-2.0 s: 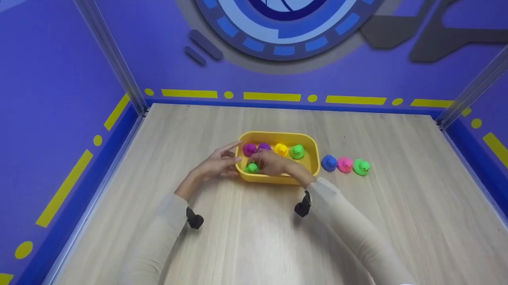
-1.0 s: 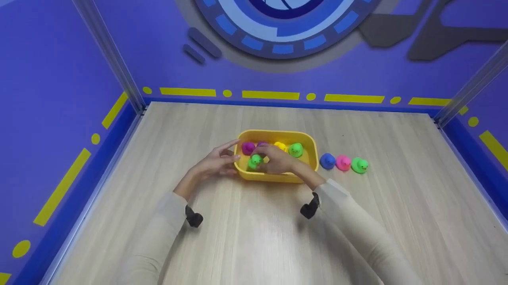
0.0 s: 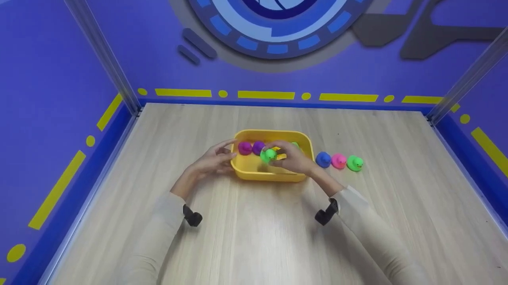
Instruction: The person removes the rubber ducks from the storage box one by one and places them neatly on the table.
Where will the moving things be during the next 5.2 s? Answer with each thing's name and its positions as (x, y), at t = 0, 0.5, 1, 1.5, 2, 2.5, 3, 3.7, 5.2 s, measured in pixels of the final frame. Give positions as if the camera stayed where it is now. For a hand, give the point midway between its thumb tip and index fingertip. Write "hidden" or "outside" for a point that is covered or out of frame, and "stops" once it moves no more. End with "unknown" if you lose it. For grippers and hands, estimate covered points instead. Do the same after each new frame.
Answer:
green rubber duck: (268, 155) (277, 154) (286, 154) (295, 152) (305, 150) (315, 148) (328, 144) (349, 144) (371, 165)
right hand: (269, 160) (277, 159) (286, 157) (295, 156) (305, 153) (316, 151) (330, 147) (350, 147) (372, 168)

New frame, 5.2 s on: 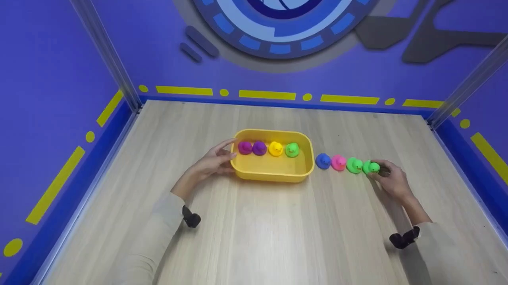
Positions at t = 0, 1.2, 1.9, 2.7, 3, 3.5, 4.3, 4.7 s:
right hand: (372, 171) (376, 166) (351, 157) (315, 152) (303, 149) (290, 148) (288, 156) (287, 158)

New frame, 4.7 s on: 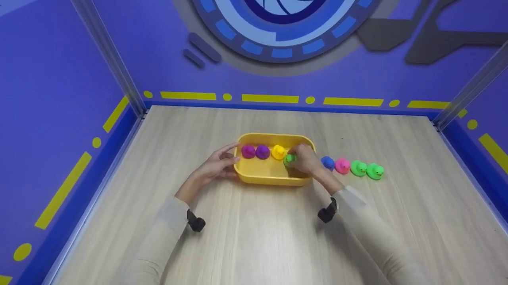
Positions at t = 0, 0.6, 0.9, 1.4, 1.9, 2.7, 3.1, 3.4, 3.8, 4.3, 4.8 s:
green rubber duck: (291, 161) (289, 163) (289, 162) (292, 157) (294, 153) (301, 150) (315, 150) (323, 151) (334, 151) (349, 150) (358, 151)
right hand: (290, 162) (287, 167) (287, 167) (288, 163) (295, 156) (300, 153) (314, 153) (322, 153) (334, 153) (347, 153) (357, 153)

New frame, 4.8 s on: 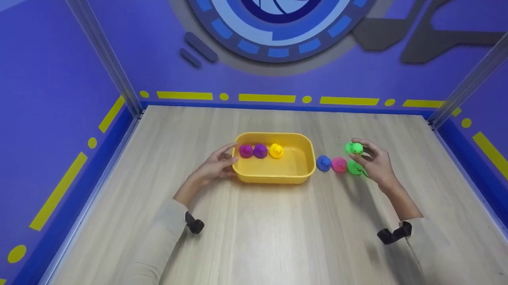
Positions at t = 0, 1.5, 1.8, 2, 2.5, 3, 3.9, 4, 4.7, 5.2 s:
green rubber duck: (354, 149) (387, 159) (392, 162) (393, 164) (391, 170) (386, 173) stops
right hand: (353, 151) (387, 161) (390, 164) (392, 166) (391, 171) (388, 174) (390, 173) (393, 173) (382, 162) (369, 158)

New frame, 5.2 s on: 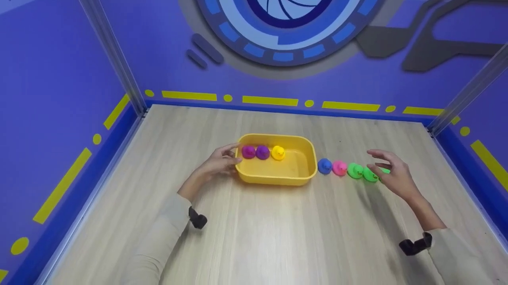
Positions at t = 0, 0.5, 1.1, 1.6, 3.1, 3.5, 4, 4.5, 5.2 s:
yellow rubber duck: (278, 153) (278, 153) (278, 153) (278, 153) (279, 156) (280, 159) (282, 155) (286, 152) (293, 151)
right hand: (370, 162) (348, 160) (317, 153) (291, 152) (280, 160) (281, 162) (284, 160) (286, 157) (293, 155)

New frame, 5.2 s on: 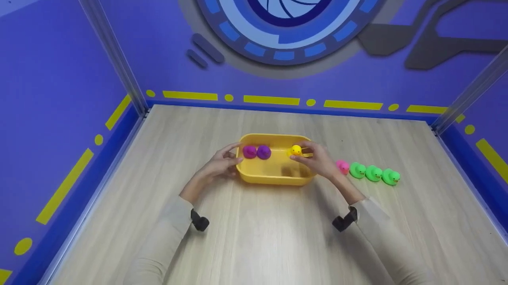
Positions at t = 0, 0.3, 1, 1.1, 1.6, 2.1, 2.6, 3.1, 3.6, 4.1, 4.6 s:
yellow rubber duck: (294, 151) (298, 152) (307, 150) (310, 150) (321, 152) (333, 154) (341, 159) (348, 159) (357, 161) (368, 164) (383, 166)
right hand: (294, 155) (298, 156) (307, 152) (310, 153) (321, 155) (333, 157) (341, 162) (348, 162) (356, 163) (368, 166) (383, 168)

